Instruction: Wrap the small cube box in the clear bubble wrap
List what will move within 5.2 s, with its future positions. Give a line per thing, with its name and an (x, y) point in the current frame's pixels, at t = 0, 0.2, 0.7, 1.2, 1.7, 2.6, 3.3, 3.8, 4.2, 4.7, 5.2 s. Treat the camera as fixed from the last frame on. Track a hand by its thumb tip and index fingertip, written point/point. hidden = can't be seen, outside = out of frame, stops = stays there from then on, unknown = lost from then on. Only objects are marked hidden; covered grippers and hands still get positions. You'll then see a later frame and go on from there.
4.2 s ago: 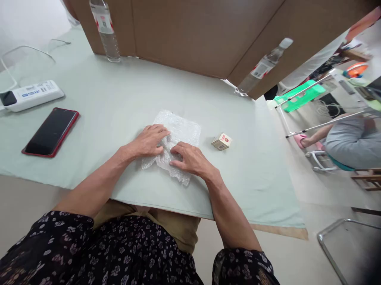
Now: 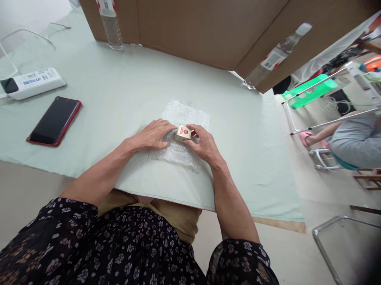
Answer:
small cream cube box with red print: (183, 134) (183, 134) (184, 134) (185, 133) (181, 139) (175, 138) (173, 138) (173, 138) (174, 137) (179, 136) (180, 137)
clear bubble wrap sheet: (182, 135) (181, 135) (184, 129) (186, 122) (183, 128) (181, 127) (180, 126) (181, 125) (184, 125) (190, 127) (190, 126)
left hand: (166, 142)/(177, 132) (166, 141)/(177, 131) (181, 140)/(181, 131) (182, 131)/(177, 132) (179, 134)/(172, 134) (171, 127)/(163, 130) (166, 129)/(154, 128) (163, 133)/(153, 131) (168, 132)/(164, 131) (175, 132)/(174, 132) (177, 133)/(182, 135)
right hand: (185, 141)/(184, 127) (191, 136)/(193, 124) (186, 149)/(183, 150) (186, 129)/(189, 132) (185, 134)/(187, 136) (180, 140)/(176, 136) (179, 140)/(174, 134) (178, 140)/(175, 133) (179, 140)/(175, 134) (179, 140)/(179, 129) (180, 141)/(179, 131)

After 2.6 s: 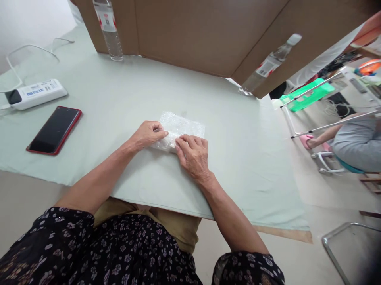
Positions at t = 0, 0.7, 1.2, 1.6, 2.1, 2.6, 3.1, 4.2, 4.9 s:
small cream cube box with red print: (173, 144) (171, 144) (171, 144) (171, 143) (177, 143) (178, 143) (179, 145) (183, 147) (184, 145)
clear bubble wrap sheet: (179, 134) (178, 132) (179, 132) (182, 132) (187, 133) (187, 133) (187, 133) (189, 139) (190, 137)
left hand: (169, 134)/(161, 136) (164, 136)/(153, 134) (161, 139)/(151, 138) (166, 138)/(162, 138) (172, 138)/(171, 139) (174, 140)/(179, 141) (171, 144)/(179, 146) (178, 143)/(181, 141) (177, 144)/(180, 141)
right hand: (177, 146)/(174, 142) (176, 146)/(172, 140) (176, 146)/(173, 139) (177, 146)/(172, 140) (177, 146)/(176, 136) (178, 147)/(177, 138) (180, 148)/(179, 137) (195, 146)/(203, 137) (195, 143)/(202, 128)

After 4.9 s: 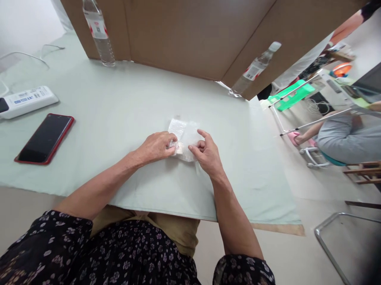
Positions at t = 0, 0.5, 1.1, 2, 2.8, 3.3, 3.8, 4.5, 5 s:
small cream cube box with red print: (179, 148) (180, 152) (180, 152) (179, 152) (180, 150) (180, 150) (178, 151) (174, 155) (179, 152)
clear bubble wrap sheet: (184, 139) (182, 140) (182, 136) (180, 141) (182, 140) (182, 139) (180, 143) (175, 153) (178, 149)
left hand: (172, 147)/(175, 144) (174, 148)/(176, 148) (178, 148)/(178, 138) (176, 150)/(177, 148) (176, 150)/(184, 132) (175, 149)/(180, 141) (177, 147)/(178, 129) (166, 161)/(177, 148) (176, 148)/(175, 146)
right hand: (190, 146)/(195, 130) (178, 144)/(183, 131) (177, 155)/(179, 129) (184, 146)/(183, 128) (182, 130)/(190, 122) (185, 128)/(186, 129) (184, 138)/(184, 139) (181, 154)/(175, 153) (187, 155)/(179, 145)

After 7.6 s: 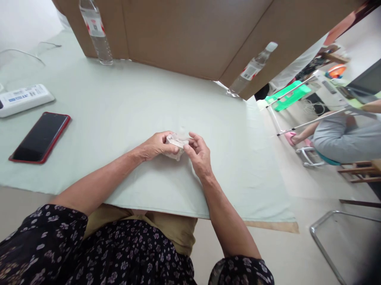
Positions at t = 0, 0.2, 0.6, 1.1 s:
left hand: (180, 151)/(179, 141) (180, 150)/(178, 141) (180, 153)/(178, 146) (182, 155)/(179, 151)
right hand: (184, 145)/(187, 133) (181, 145)/(184, 134) (184, 143)/(183, 138) (184, 144)/(183, 144)

